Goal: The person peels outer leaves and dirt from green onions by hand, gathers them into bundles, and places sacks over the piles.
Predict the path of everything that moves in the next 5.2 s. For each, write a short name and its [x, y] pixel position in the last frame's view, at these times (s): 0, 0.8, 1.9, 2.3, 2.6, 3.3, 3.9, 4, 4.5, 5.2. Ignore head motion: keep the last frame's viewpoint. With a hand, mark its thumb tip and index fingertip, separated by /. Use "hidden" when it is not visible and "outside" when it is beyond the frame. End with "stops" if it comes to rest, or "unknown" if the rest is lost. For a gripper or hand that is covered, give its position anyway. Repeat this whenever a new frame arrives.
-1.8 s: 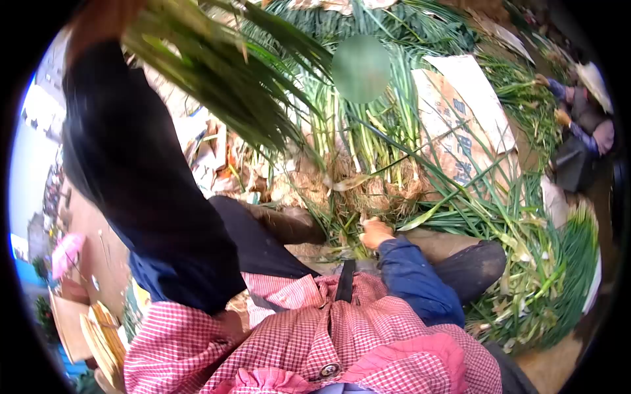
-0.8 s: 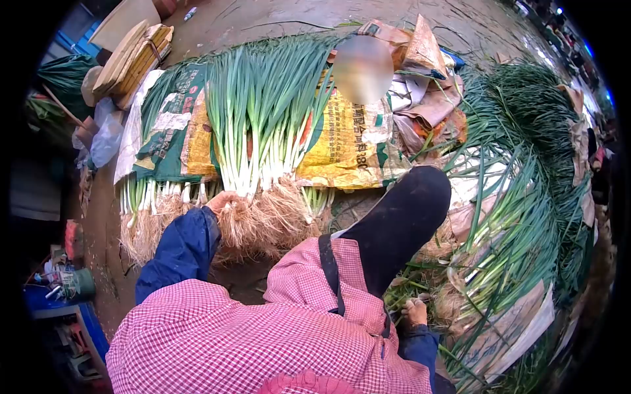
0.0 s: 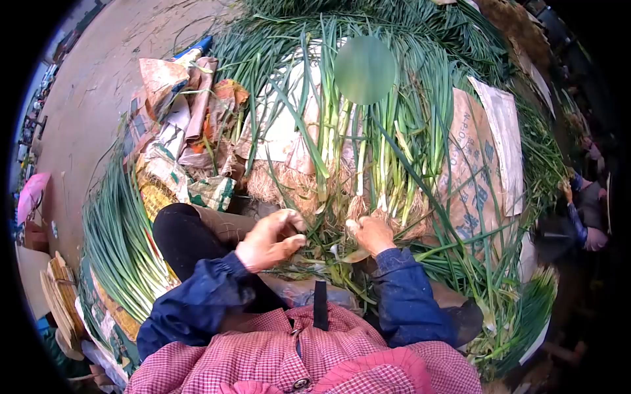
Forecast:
bunch of peeled green onions: [362, 148] [346, 159] [321, 147] [323, 160] [337, 153] [335, 160] [358, 164] [356, 159] [338, 149] [329, 158]
left hand: [304, 241]/[300, 230] [335, 240]/[328, 234] [316, 218]/[313, 210] [320, 229]/[319, 217] [324, 249]/[326, 235] [328, 249]/[330, 242] [342, 252]/[344, 250] [337, 245]/[341, 242] [334, 237]/[336, 240] [318, 259]/[322, 245]
right hand: [351, 217]/[364, 214] [358, 204]/[350, 199] [335, 200]/[335, 196] [375, 218]/[366, 219] [346, 202]/[336, 199] [343, 204]/[337, 207] [380, 212]/[372, 202] [386, 217]/[377, 209] [406, 238]/[402, 228] [366, 208]/[354, 207]

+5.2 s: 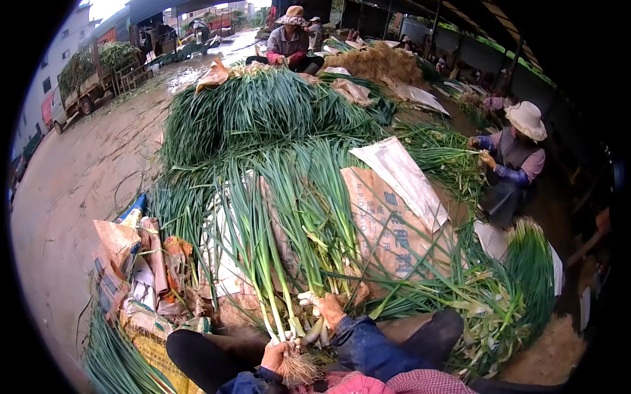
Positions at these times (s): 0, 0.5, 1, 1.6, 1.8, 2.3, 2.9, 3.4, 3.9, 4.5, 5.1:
bunch of peeled green onions: [264, 276] [274, 280] [282, 259] [276, 276] [276, 286] [260, 294] [263, 276] [241, 282] [246, 298] [259, 299] [262, 302]
left hand: [290, 344]/[289, 334] [299, 348]/[302, 337] [293, 328]/[295, 324] [293, 331]/[296, 316] [302, 338]/[304, 324] [292, 348]/[291, 337] [287, 319]/[287, 313] [268, 322]/[265, 318] [282, 328]/[279, 322] [299, 345]/[292, 336] [295, 350]/[293, 338]
right hand: [305, 296]/[297, 300] [286, 292]/[280, 298] [327, 302]/[319, 303] [415, 302]/[407, 292] [486, 293]/[490, 286] [303, 340]/[301, 334] [343, 348]/[333, 345] [265, 285]/[275, 275] [335, 299]/[329, 299] [277, 290]/[285, 286] [289, 322]/[288, 319]

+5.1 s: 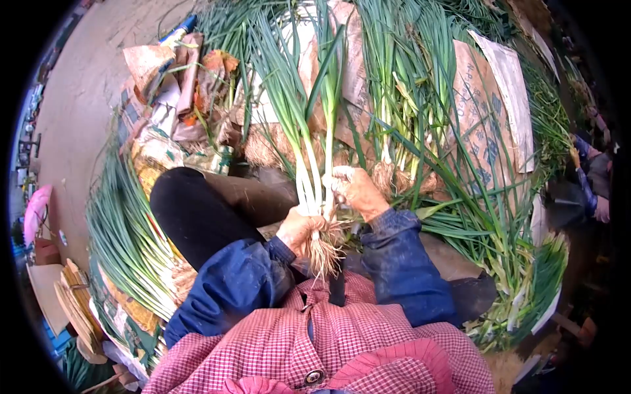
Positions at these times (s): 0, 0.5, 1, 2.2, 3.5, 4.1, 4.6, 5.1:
bunch of peeled green onions: [308, 143] [314, 144] [313, 148] [299, 155] [300, 141] [304, 142] [297, 142] [294, 139]
left hand: [323, 226]/[328, 209] [333, 225]/[339, 207] [333, 229]/[337, 209] [333, 237]/[333, 225] [340, 218]/[339, 209] [330, 219]/[333, 212] [323, 214]/[326, 203] [321, 209]/[329, 205]
right hand: [332, 184]/[332, 179] [363, 174]/[367, 174] [408, 196]/[414, 188] [337, 171]/[332, 174] [357, 185]/[362, 186] [358, 218]/[367, 214] [359, 231]/[360, 223] [373, 237]/[371, 234]

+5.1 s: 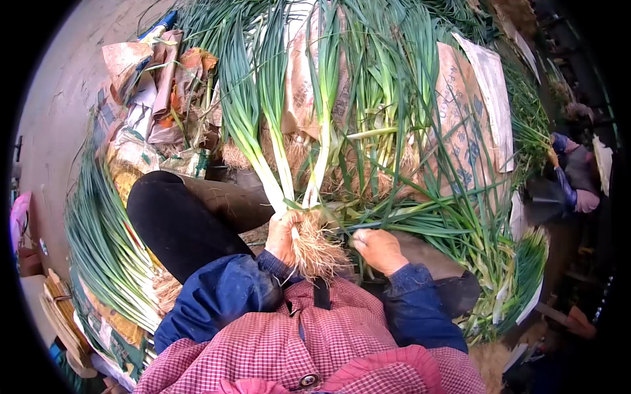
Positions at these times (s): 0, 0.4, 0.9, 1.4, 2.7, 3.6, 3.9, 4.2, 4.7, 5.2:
bunch of peeled green onions: [276, 143] [274, 142] [275, 148] [279, 139] [288, 131] [281, 137] [289, 140] [296, 146] stops
left hand: [305, 215]/[312, 210] [297, 212]/[301, 207] [303, 217]/[305, 212] [295, 218]/[304, 215] [305, 227]/[313, 212] [315, 228]/[324, 206] [313, 227]/[323, 213] stops
right hand: [357, 240]/[354, 237] [345, 226]/[337, 218] [322, 205]/[319, 203] [319, 218]/[318, 204] [359, 167]/[370, 146] [344, 185]/[348, 189] [350, 166]/[345, 168] [361, 212]/[361, 215] [385, 188]/[373, 187] [362, 211]/[357, 215]

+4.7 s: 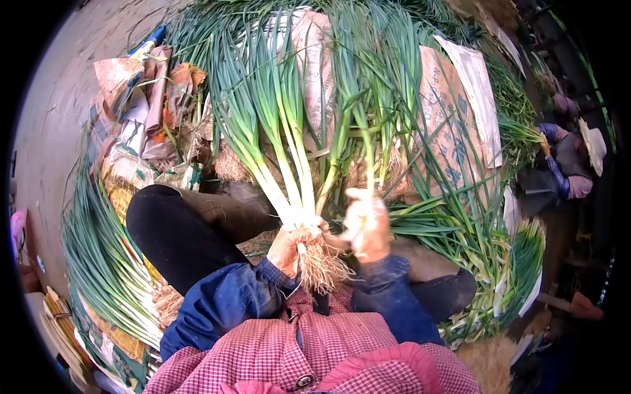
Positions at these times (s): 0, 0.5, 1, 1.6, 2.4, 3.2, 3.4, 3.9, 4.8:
bunch of peeled green onions: [284, 153] [283, 155] [280, 163] [290, 166] [293, 155] [291, 160] [281, 157] [294, 164] [289, 166]
right hand: [373, 191]/[362, 191] [352, 215]/[348, 218] [346, 197]/[343, 189] [331, 195]/[318, 189] [353, 172]/[360, 168] [330, 153]/[333, 156] [378, 182]/[374, 180] [342, 186]/[334, 185] [387, 213]/[380, 211]

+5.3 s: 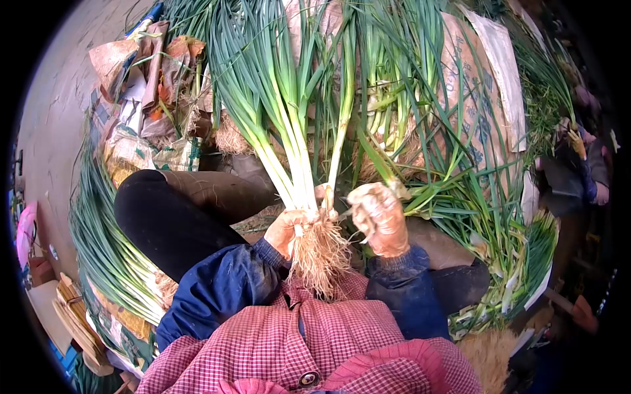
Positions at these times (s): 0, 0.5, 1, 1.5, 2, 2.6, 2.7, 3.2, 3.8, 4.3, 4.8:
bunch of peeled green onions: [291, 143] [287, 138] [298, 132] [286, 144] [303, 144] [339, 141] [357, 133] [382, 153] [304, 112] [268, 107] [289, 141]
handful of stripped onion leaves: hidden [433, 190] [433, 190] [417, 198] [499, 188] [516, 228] [523, 236] [520, 272] [521, 232] stops
left hand: [308, 215]/[327, 202] [288, 214]/[318, 193] [312, 223]/[333, 195] [290, 231]/[314, 201] [305, 229]/[328, 197] [334, 234]/[347, 209] [346, 236]/[356, 213] [353, 242]/[363, 216] [317, 215]/[336, 184] [304, 207]/[319, 188] [327, 219]/[331, 204]
right hand: [367, 191]/[358, 181] [338, 213]/[329, 202] [325, 208]/[325, 195] [341, 226]/[334, 194] [499, 250]/[509, 241] [498, 294]/[503, 299] [507, 293]/[517, 298] [491, 291]/[504, 290] [518, 323]/[516, 319] [390, 135]/[397, 135] [336, 139]/[339, 141]

